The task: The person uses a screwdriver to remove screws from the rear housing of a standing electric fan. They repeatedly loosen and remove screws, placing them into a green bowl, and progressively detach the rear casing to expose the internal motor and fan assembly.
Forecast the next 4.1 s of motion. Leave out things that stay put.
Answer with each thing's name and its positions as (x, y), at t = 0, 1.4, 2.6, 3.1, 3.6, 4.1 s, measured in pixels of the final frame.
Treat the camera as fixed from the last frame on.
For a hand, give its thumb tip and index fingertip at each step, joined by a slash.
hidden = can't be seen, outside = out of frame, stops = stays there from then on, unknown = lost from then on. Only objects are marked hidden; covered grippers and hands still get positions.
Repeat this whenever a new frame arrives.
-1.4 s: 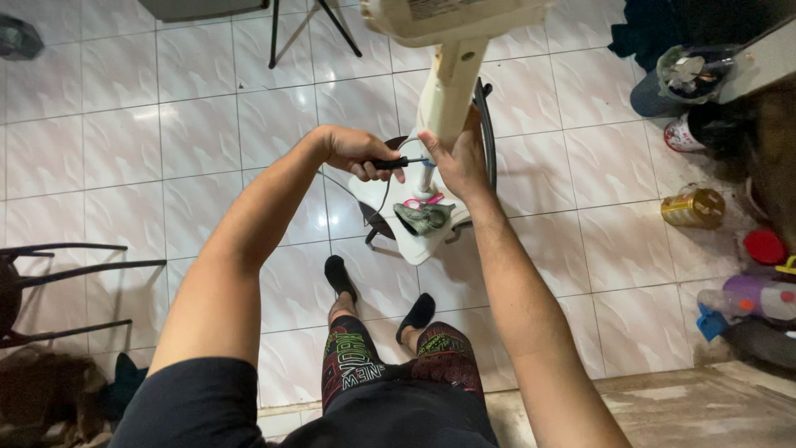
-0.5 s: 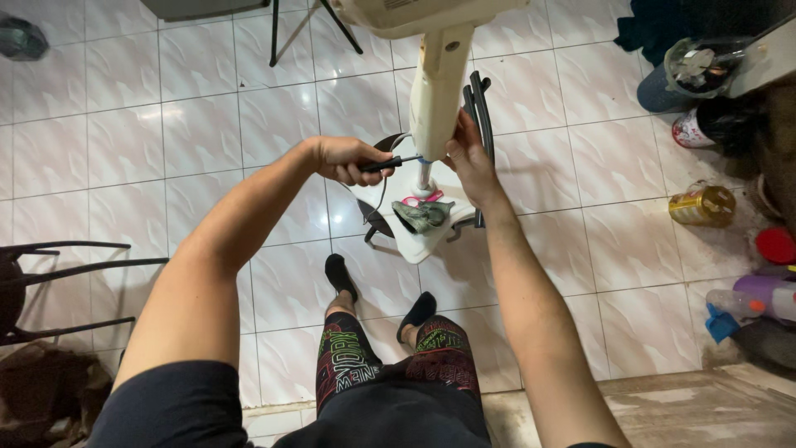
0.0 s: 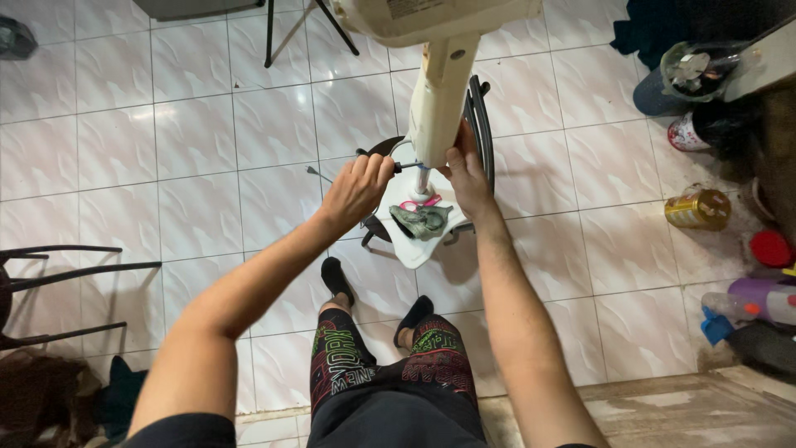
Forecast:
black-handled screwdriver: (398, 167) (393, 166) (406, 154) (404, 156) (414, 157) (361, 181)
white standing fan body: (440, 97) (444, 96) (457, 72) (449, 68) (465, 68) (445, 98)
left hand: (388, 177)/(383, 165) (396, 159)/(393, 180) (405, 166)/(390, 154) (403, 154)/(394, 170) (412, 169)/(394, 160) (355, 187)/(355, 196)
right hand: (448, 148)/(459, 115) (453, 146)/(461, 112) (462, 135)/(472, 103) (460, 132)/(468, 102) (472, 132)/(478, 100) (456, 152)/(462, 132)

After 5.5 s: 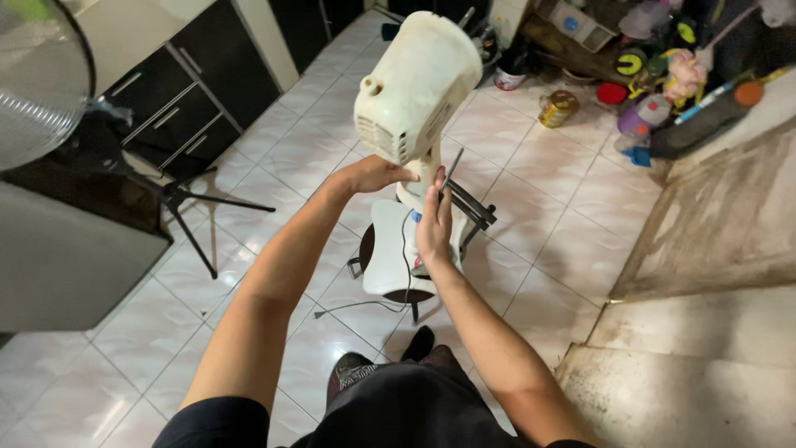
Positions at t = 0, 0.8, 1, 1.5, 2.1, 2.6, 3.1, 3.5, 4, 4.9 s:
black-handled screwdriver: (445, 182) (442, 188) (460, 203) (381, 432) outside outside outside outside outside (285, 430)
white standing fan body: (420, 168) (456, 159) (460, 165) (484, 162) stops
left hand: (415, 179)/(421, 164) (427, 175)/(415, 135) (429, 177)/(428, 145) (439, 378)/(433, 399) outside outside outside outside outside (257, 244)/(264, 244)
right hand: (432, 188)/(438, 168) (461, 164)/(453, 165) (456, 202)/(447, 201) (368, 431)/(382, 437) outside outside outside outside outside (276, 445)/(283, 423)

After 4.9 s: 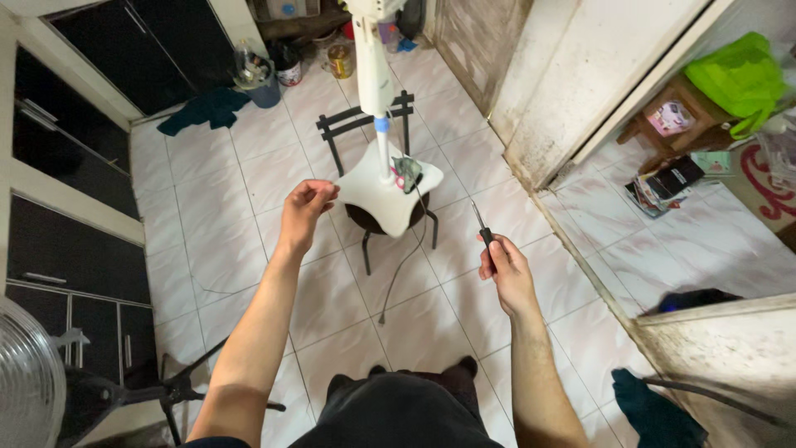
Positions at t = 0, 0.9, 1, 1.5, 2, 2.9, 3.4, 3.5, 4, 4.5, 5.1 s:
black-handled screwdriver: (485, 234) (392, 55) (391, 51) (384, 31) (370, 53) (356, 17) (367, 33) (363, 29) (371, 39) stops
white standing fan body: (374, 72) (374, 72) (374, 72) (374, 72) (374, 72) (374, 72) (366, 86) (368, 86) (380, 83) (381, 75) (382, 72)
small metal screw: hidden (367, 47) (364, 43) (353, 33) (354, 30) outside (346, 18) (344, 15) (351, 29) (353, 33) (350, 27)
left hand: (327, 187)/(330, 188) (358, 47)/(368, 46) (355, 43)/(362, 41) (347, 33)/(352, 33) (349, 36)/(357, 37) (342, 43)/(353, 46) (349, 47)/(336, 25) (349, 49)/(338, 29) (354, 57)/(342, 36) stops
right hand: (493, 243)/(479, 239) (401, 62)/(396, 59) (399, 56)/(393, 56) (394, 39)/(389, 26) (379, 66)/(379, 66) (359, 27)/(361, 16) (371, 41)/(371, 33) (373, 37)/(373, 28) (384, 34)/(387, 43) (387, 50)/(389, 56) (375, 45)/(377, 33)

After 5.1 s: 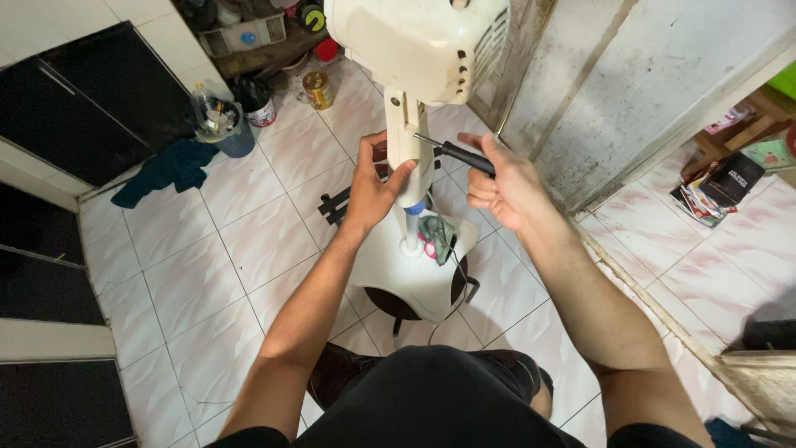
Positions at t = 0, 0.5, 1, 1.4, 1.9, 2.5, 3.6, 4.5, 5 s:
black-handled screwdriver: (453, 151) (446, 149) (447, 153) (449, 150) (438, 141) (443, 143) (447, 147) (438, 145) (448, 150)
right hand: (462, 158)/(458, 135) (481, 177)/(452, 163) (455, 174)/(468, 164) (464, 154)/(462, 117) (464, 160)/(451, 121) (463, 164)/(442, 138) (465, 151)/(461, 118) (449, 173)/(439, 137) (447, 132)/(457, 173)

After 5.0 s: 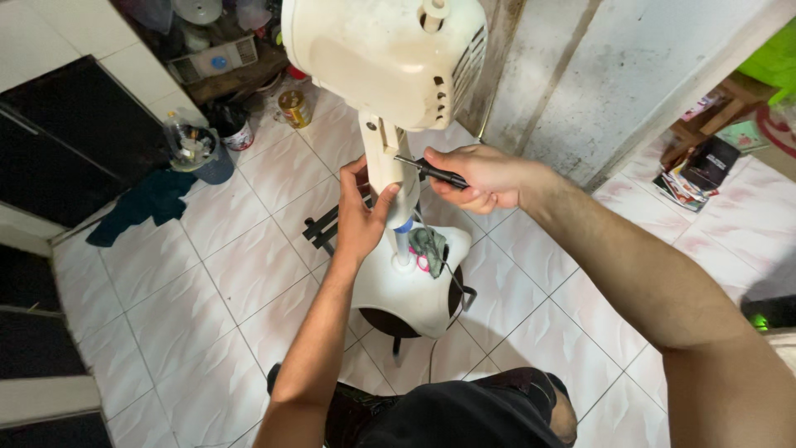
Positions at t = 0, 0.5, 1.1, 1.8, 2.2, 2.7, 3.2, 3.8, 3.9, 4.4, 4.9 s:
black-handled screwdriver: (430, 171) (423, 169) (431, 162) (437, 160) (423, 159) (442, 160) (426, 154) stops
left hand: (396, 185)/(369, 159) (399, 168)/(396, 130) (383, 159)/(380, 130) (390, 172)/(372, 133) (380, 170)/(365, 135) (396, 172)/(380, 133) (385, 164)/(368, 130) stops
right hand: (427, 153)/(441, 193) (457, 193)/(434, 160) (430, 145)/(437, 158) (435, 155)/(442, 175) (469, 177)/(440, 157) (441, 149)/(445, 174) (432, 169)/(434, 146) (468, 175)/(445, 144) (476, 175)/(446, 148) (437, 142)/(442, 164) (436, 163)/(451, 155)

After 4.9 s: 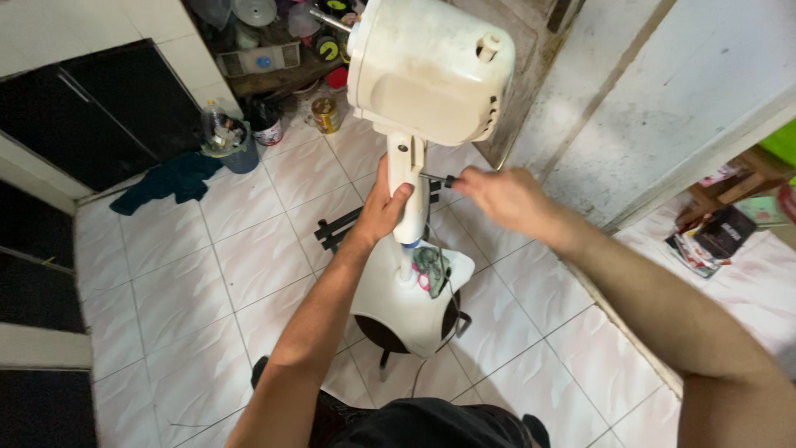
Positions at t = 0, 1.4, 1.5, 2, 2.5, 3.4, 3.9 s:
black-handled screwdriver: (449, 182) (451, 178) (444, 175) (461, 177) (449, 177) (477, 189) (457, 206)
white standing fan body: (408, 174) (403, 170) (406, 172) (411, 168) (409, 167) (417, 187) (420, 188)
right hand: (453, 187)/(468, 183) (481, 199)/(447, 188) (471, 193)/(449, 167) (459, 166)/(459, 190) (450, 190)/(463, 183) (477, 193)/(474, 209) (462, 218)/(452, 213)

